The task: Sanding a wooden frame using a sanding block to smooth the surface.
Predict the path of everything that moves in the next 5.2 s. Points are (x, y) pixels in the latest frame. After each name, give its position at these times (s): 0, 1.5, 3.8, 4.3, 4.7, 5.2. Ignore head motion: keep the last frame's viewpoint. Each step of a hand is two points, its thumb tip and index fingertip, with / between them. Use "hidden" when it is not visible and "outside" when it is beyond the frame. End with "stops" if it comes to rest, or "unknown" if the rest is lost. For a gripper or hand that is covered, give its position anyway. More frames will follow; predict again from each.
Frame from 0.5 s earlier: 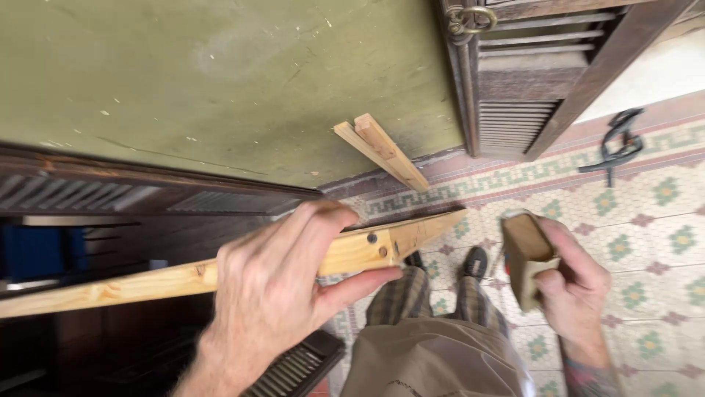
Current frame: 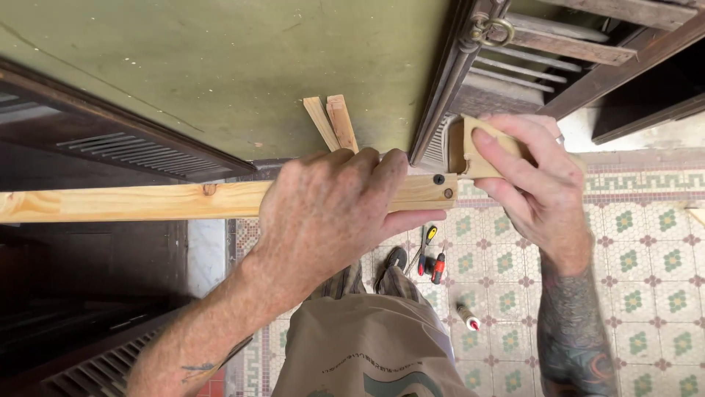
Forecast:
light pine wooden frame: (215, 201) (224, 206) (228, 275) (229, 266) (229, 262) (233, 267)
sandpaper-wrapped sanding block: (485, 148) (474, 172) (475, 254) (485, 231) (488, 273) (461, 262)
left hand: (444, 224)/(376, 174) (462, 230)/(364, 214) (382, 238)/(380, 270) (465, 291)/(373, 261) (464, 281)/(380, 255) (457, 268)/(386, 241)
right hand: (489, 179)/(494, 139) (462, 171)/(459, 148) (451, 245)/(479, 259) (525, 250)/(515, 211) (561, 245)/(565, 207) (502, 308)/(451, 207)

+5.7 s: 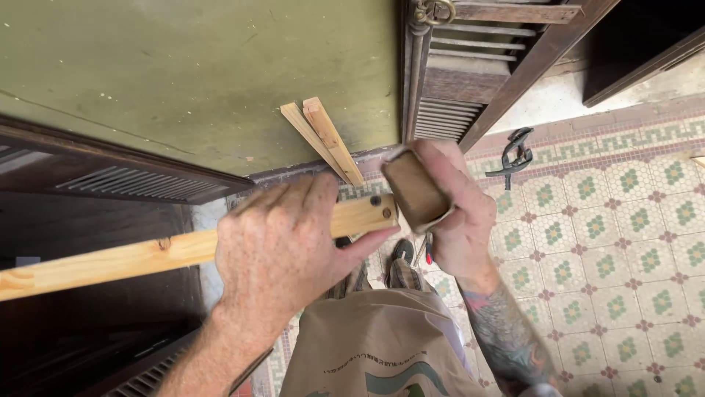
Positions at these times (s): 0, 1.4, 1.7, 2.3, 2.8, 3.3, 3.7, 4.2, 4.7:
light pine wooden frame: (176, 251) (171, 225) (175, 216) (168, 211) (157, 204) (159, 184) (160, 176) (171, 163) (206, 145)
sandpaper-wrapped sanding block: (419, 190) (396, 191) (417, 181) (475, 167) (446, 151) (420, 132) (395, 131) (411, 99) (352, 94)
left hand: (395, 227)/(317, 210) (394, 196)/(312, 176) (401, 198)/(314, 153) (398, 203)/(300, 168) (361, 184)/(271, 162) (351, 168)/(273, 142) (353, 152)/(273, 128) (357, 146)/(281, 93) (321, 109)/(296, 103)
right hand: (451, 222)/(419, 155) (392, 219)/(378, 150) (412, 213)/(394, 144) (430, 212)/(411, 149) (367, 191)/(364, 127) (371, 133)/(410, 101) (384, 170)/(425, 114) (424, 148)/(475, 46) (360, 115)/(351, 70)

